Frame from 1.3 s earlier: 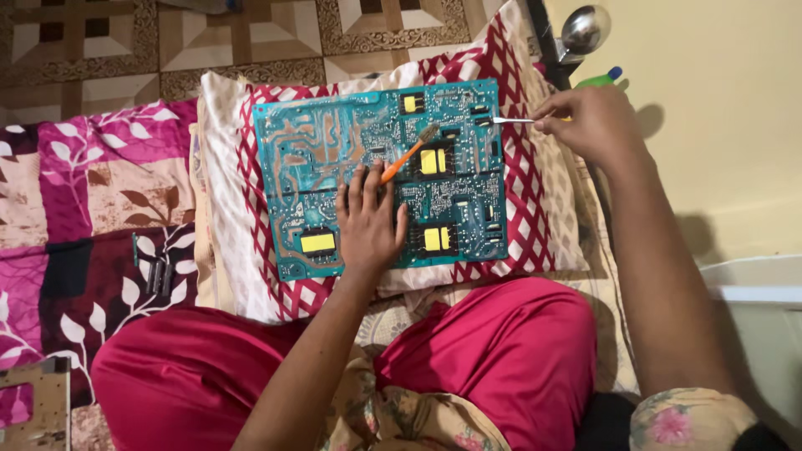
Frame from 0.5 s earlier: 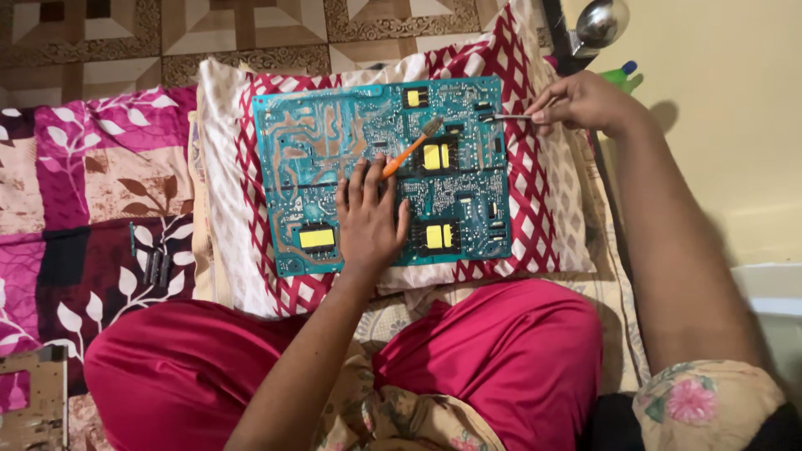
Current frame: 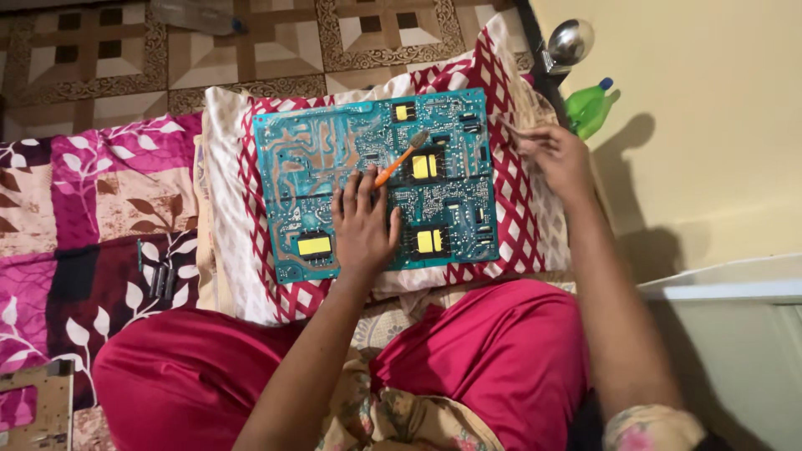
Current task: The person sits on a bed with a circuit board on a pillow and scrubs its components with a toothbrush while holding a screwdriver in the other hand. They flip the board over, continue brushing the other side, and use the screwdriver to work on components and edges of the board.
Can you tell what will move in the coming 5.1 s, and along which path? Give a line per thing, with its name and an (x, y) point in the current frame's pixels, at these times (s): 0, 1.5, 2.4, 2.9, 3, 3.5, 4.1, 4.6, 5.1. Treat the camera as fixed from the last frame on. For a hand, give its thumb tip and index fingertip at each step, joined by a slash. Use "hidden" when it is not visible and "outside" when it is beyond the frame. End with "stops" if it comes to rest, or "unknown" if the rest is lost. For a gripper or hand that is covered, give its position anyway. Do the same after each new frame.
yellow-handled screwdriver: (516, 130) (512, 128) (507, 117) (498, 116) (499, 117) (506, 113) (513, 115) (496, 117) (505, 114)
right hand: (523, 143)/(522, 133) (533, 129)/(517, 124) (524, 106)/(520, 106) (524, 101)/(503, 101) (522, 109)/(503, 103) (528, 111)/(513, 107) (498, 127)/(513, 107) (484, 125)/(496, 125) (492, 121)/(502, 120)

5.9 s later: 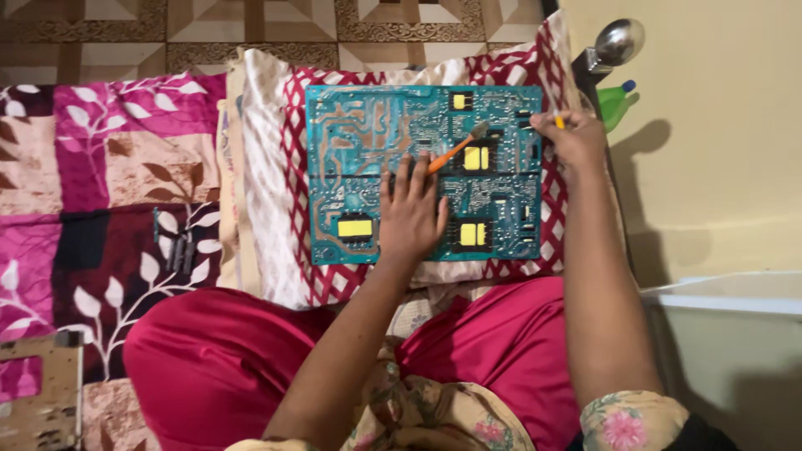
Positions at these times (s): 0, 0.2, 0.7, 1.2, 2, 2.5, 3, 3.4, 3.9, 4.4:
orange toothbrush: (454, 150) (452, 151) (446, 147) (444, 149) (396, 126) (439, 140) (443, 140) (448, 146) (444, 146) (439, 141)
yellow-handled screwdriver: (558, 118) (554, 119) (537, 113) (558, 133) (576, 167) (570, 242) (538, 237) (544, 229) (547, 236) (599, 243)
left hand: (444, 200)/(430, 166) (441, 198)/(427, 163) (437, 195)/(422, 164) (435, 198)/(421, 164) (398, 186)/(389, 150) (437, 191)/(423, 154) (438, 194)/(423, 160) (439, 199)/(425, 163) (435, 199)/(422, 163) (432, 194)/(419, 158)
right hand: (536, 121)/(544, 122) (534, 121)/(538, 126) (521, 118)/(528, 117) (542, 138)/(542, 131) (568, 180)/(576, 156) (583, 252)/(571, 238) (555, 225)/(555, 228) (562, 228)/(549, 226) (559, 244)/(552, 234) (597, 255)/(593, 242)

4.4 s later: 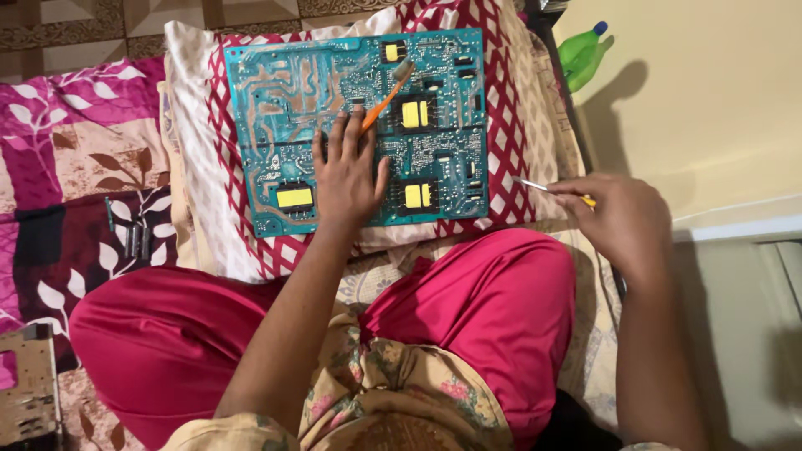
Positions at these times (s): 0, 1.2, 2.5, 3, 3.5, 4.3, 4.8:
yellow-handled screwdriver: (554, 190) (505, 193) (490, 191) (491, 185) (486, 192) (481, 203) (485, 200)
right hand: (553, 202)/(549, 190) (519, 200)/(506, 193) (518, 209)/(493, 189) (517, 199)/(496, 184) (508, 208)/(490, 192) (490, 234)/(486, 206) (495, 224)/(488, 197)

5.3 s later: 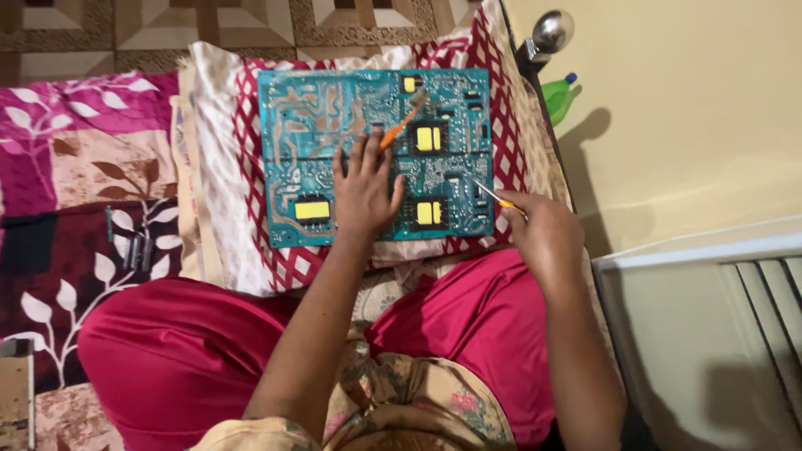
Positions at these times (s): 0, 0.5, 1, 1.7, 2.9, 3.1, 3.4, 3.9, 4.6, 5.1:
yellow-handled screwdriver: (500, 200) (481, 181) (494, 180) (482, 171) (521, 228) (521, 228) (512, 224) (502, 218) (497, 217) (506, 219)
right hand: (506, 205)/(501, 190) (502, 187)/(485, 180) (502, 186)/(497, 180) (506, 166)/(489, 171) (534, 236)/(525, 222) (534, 238)/(523, 225) (532, 232)/(518, 225) (523, 221)/(503, 217) (510, 223)/(500, 215) (517, 226)/(508, 216)

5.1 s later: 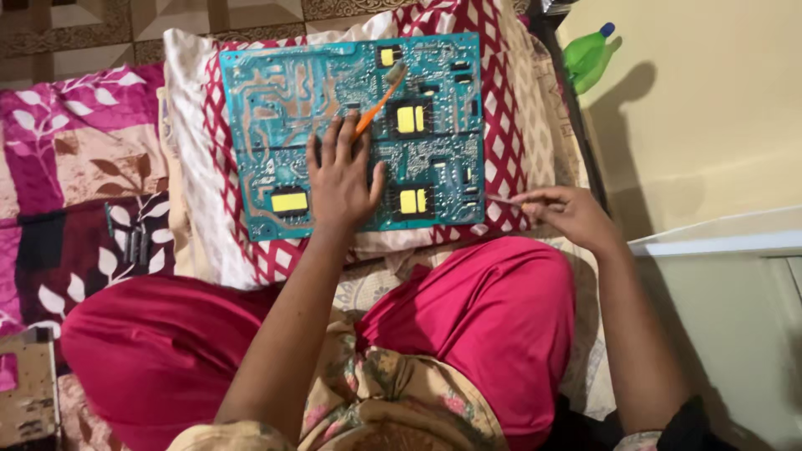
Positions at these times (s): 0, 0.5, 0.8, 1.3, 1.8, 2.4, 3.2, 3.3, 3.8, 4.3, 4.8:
circuit board: (357, 139) (363, 140) (367, 139) (340, 44) (366, 142) (354, 139) stops
orange toothbrush: (380, 103) (234, 94) (229, 103) (130, 52) (267, 139) (357, 99) (360, 107) (360, 105) (354, 105) (362, 104) (362, 110)
yellow-handled screwdriver: (514, 202) (521, 130) (526, 115) (629, 51) (546, 122) (535, 193) (515, 184) (510, 180) (521, 191) (521, 184) (512, 182)
left hand: (380, 164)/(363, 127) (262, 129)/(242, 102) (266, 136)/(245, 118) (184, 90)/(161, 71) (236, 164)/(245, 161) (371, 162)/(353, 122) (374, 169)/(359, 128) (373, 170)/(359, 130) (366, 171)/(351, 130) (373, 170)/(359, 126) (371, 174)/(359, 133)
right hand: (525, 209)/(516, 198) (504, 131)/(499, 134) (505, 121)/(501, 113) (596, 67)/(592, 52) (527, 127)/(515, 115) (547, 208)/(535, 182) (541, 192)/(520, 184) (534, 184)/(515, 177) (532, 196)/(525, 188) (543, 190)/(528, 179) (534, 184)/(518, 179)

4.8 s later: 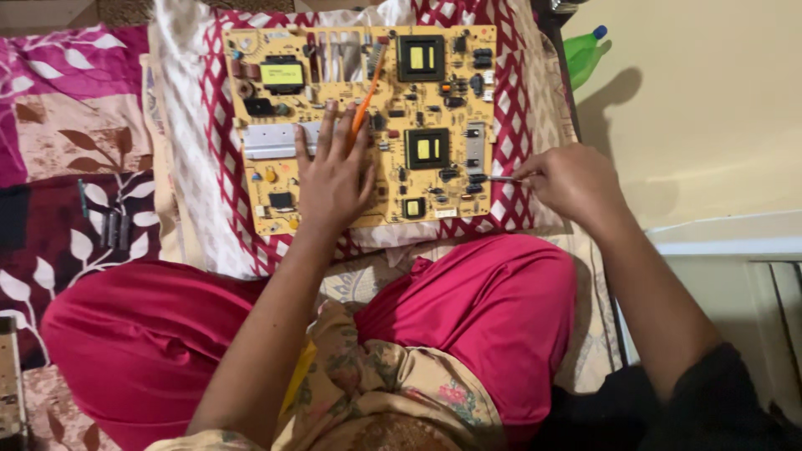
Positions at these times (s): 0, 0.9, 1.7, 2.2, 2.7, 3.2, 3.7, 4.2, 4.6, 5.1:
orange toothbrush: (367, 96) (360, 90) (360, 87) (367, 90) (357, 81) (359, 81) (354, 87) (353, 88) (358, 83) (362, 89)
yellow-handled screwdriver: (514, 179) (496, 171) (531, 185) (497, 193) (507, 194) (530, 191) (516, 189) (517, 187) (526, 184) hidden
left hand: (373, 164)/(362, 120) (366, 158)/(357, 110) (369, 156)/(356, 109) (376, 157)/(365, 111) (366, 150)/(353, 106) (369, 150)/(354, 104) (364, 152)/(351, 106) (364, 153)/(349, 108) (366, 152)/(353, 108) (368, 158)/(355, 116)
right hand: (536, 182)/(520, 176) (519, 173)/(503, 172) (513, 196)/(522, 170) (482, 198)/(493, 186) (487, 193)/(490, 178) (546, 202)/(534, 182) (527, 194)/(515, 184) (511, 193)/(497, 190) (542, 189)/(534, 181) (513, 191)/(508, 192)

